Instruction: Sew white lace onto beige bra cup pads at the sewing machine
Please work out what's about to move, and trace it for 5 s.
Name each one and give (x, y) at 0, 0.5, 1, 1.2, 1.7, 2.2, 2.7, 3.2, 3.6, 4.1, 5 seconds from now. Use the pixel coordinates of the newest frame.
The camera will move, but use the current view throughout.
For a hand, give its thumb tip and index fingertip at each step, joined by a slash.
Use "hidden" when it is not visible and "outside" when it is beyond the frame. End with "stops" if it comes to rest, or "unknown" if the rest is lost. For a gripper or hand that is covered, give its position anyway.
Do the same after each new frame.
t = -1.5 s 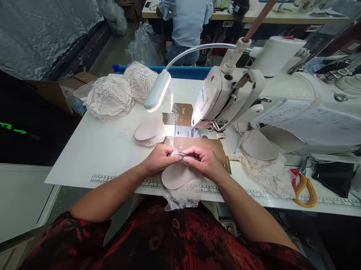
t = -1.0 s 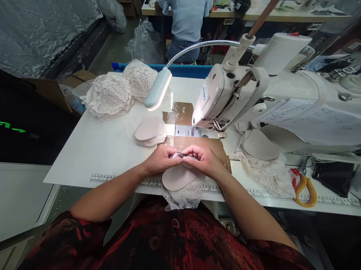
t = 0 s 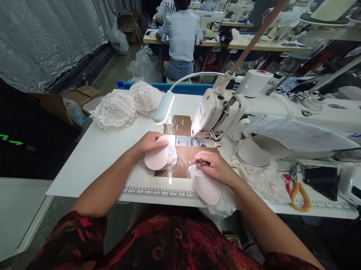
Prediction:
beige bra cup pad with white lace: (159, 156) (165, 166) (169, 171) (170, 171) (171, 172) (171, 173) (170, 171) (167, 169) (166, 167) (167, 169) (170, 175)
dark metal thread snips: (203, 163) (188, 153) (190, 151) (190, 152) (185, 155) (183, 155) (189, 158) (187, 154) (189, 150) (185, 154) (186, 155)
left hand: (169, 143)/(165, 147) (170, 151)/(172, 145) (182, 158)/(179, 160) (181, 157)/(181, 159) (183, 158)/(176, 161) (183, 160)/(177, 162) (164, 161)/(166, 159) (177, 158)/(177, 155) (179, 154)/(178, 155) (182, 157)/(179, 159) (175, 161)/(175, 159)
right hand: (198, 163)/(194, 166) (182, 157)/(184, 160) (187, 152)/(184, 153) (189, 153)/(184, 153) (182, 157)/(180, 156) (181, 157)/(180, 158) (183, 160)/(186, 166) (180, 156)/(179, 159) (188, 152)/(183, 149) (181, 156)/(180, 155) (180, 160)/(180, 157)

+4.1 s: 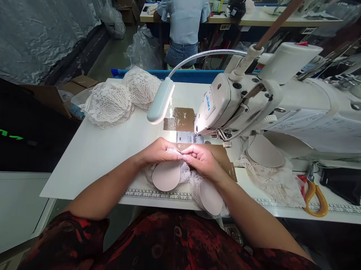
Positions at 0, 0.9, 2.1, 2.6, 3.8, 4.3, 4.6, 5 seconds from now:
beige bra cup pad with white lace: (210, 196) (210, 196) (210, 196) (210, 196) (210, 196) (210, 196) (210, 196) (206, 186)
beige bra cup pad with white lace: (166, 173) (170, 180) (174, 175) (188, 166) (181, 147) (179, 141) (179, 139) (174, 145)
dark metal thread snips: (187, 154) (188, 155) (194, 156) (211, 153) (198, 157) (197, 155) (212, 156) (221, 176)
left hand: (183, 158)/(180, 159) (175, 162)/(176, 160) (176, 156)/(173, 157) (192, 163)/(192, 153) (191, 155)/(196, 147) (189, 149)/(194, 140) (188, 147)/(194, 137) (176, 148)/(181, 141)
right hand: (182, 157)/(181, 155) (181, 161)/(182, 157) (186, 157)/(193, 163) (204, 150)/(202, 155) (204, 157)/(195, 152) (201, 157)/(193, 144) (209, 155)/(203, 147) (211, 175)/(213, 179)

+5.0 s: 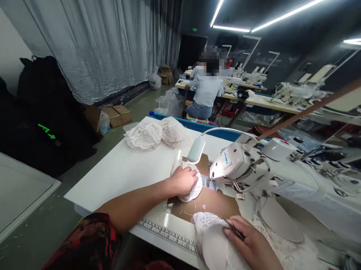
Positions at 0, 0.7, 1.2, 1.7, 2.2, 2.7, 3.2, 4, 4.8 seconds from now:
beige bra cup pad with white lace: (217, 241) (169, 126) stops
beige bra cup pad with white lace: (189, 183) (145, 132) (143, 132) (146, 135) stops
dark metal thread snips: (235, 231) (220, 213) (211, 203) (302, 244) (223, 261) (244, 240) (261, 222) (219, 212) (262, 236)
beige bra cup pad with white lace: (280, 220) (280, 220) (280, 220) (280, 220) (268, 226) (230, 269) (167, 209) (179, 205) (153, 176)
beige bra cup pad with white lace: hidden hidden hidden hidden hidden (252, 215) (288, 229) (288, 229) (227, 233)
left hand: (191, 187)/(196, 181) (147, 130)/(149, 122) (156, 150)/(156, 139) (241, 237)/(238, 231) (293, 251)/(280, 239) (280, 260)/(272, 261) (175, 203)/(171, 191) (182, 237)/(189, 218) (161, 196)/(161, 186)
right hand: (224, 226)/(225, 233) (174, 136)/(170, 129) (220, 206)/(210, 196) (318, 252)/(309, 248) outside/(239, 268) (292, 253)/(276, 237) (281, 242)/(262, 221) (217, 220)/(211, 211) unknown

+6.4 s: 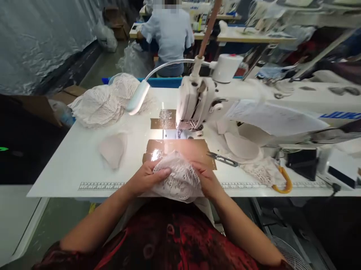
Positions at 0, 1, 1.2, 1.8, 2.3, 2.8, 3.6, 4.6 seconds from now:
beige bra cup pad with white lace: (176, 178) (167, 188) (171, 175) (167, 175) (161, 187) (161, 188) (167, 185) (167, 144)
left hand: (169, 172)/(169, 177) (148, 178)/(141, 184) (128, 162)/(156, 164) (143, 202)/(147, 191) (156, 186)/(159, 180) (157, 175)/(157, 184) (171, 175)/(166, 178) (181, 154)/(175, 159)
right hand: (185, 171)/(180, 175) (179, 183)/(186, 188) (182, 171)/(187, 176) (169, 174)/(174, 175) (160, 177)/(163, 182) (160, 174)/(166, 179) (169, 169)/(173, 174) (184, 153)/(179, 154)

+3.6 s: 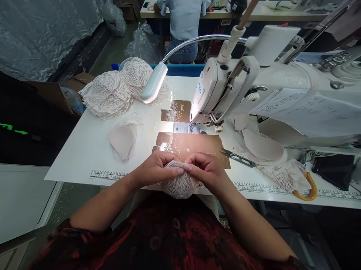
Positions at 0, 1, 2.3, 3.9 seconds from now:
beige bra cup pad with white lace: (123, 140) (123, 140) (123, 140) (158, 174)
beige bra cup pad with white lace: (180, 180) (180, 136) (178, 129) (106, 137)
left hand: (185, 171)/(179, 173) (194, 148)/(187, 153) (188, 132)/(192, 129) unknown
right hand: (183, 165)/(187, 170) (196, 147)/(191, 148) (199, 142)/(190, 137) (155, 211)/(156, 158)

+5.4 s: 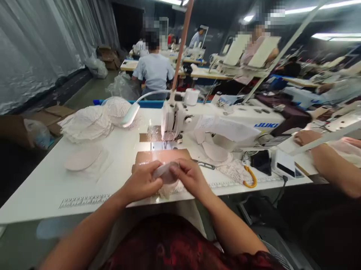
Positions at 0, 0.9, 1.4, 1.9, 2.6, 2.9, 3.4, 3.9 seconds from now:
beige bra cup pad with white lace: (166, 175) (172, 188) (167, 192) (157, 183) (159, 187) stops
left hand: (159, 178)/(159, 179) (159, 196)/(170, 175) (160, 175)/(159, 185) (152, 169)/(150, 177) (157, 174)/(157, 179) (156, 175)/(155, 180) (153, 169)/(154, 177) (153, 169)/(153, 178)
right hand: (170, 167)/(174, 176) (168, 179)/(171, 178) (164, 189)/(167, 186) (168, 189)/(168, 170) (158, 196)/(163, 185) (158, 196)/(161, 179) (161, 193)/(162, 179) (158, 190)/(162, 180)

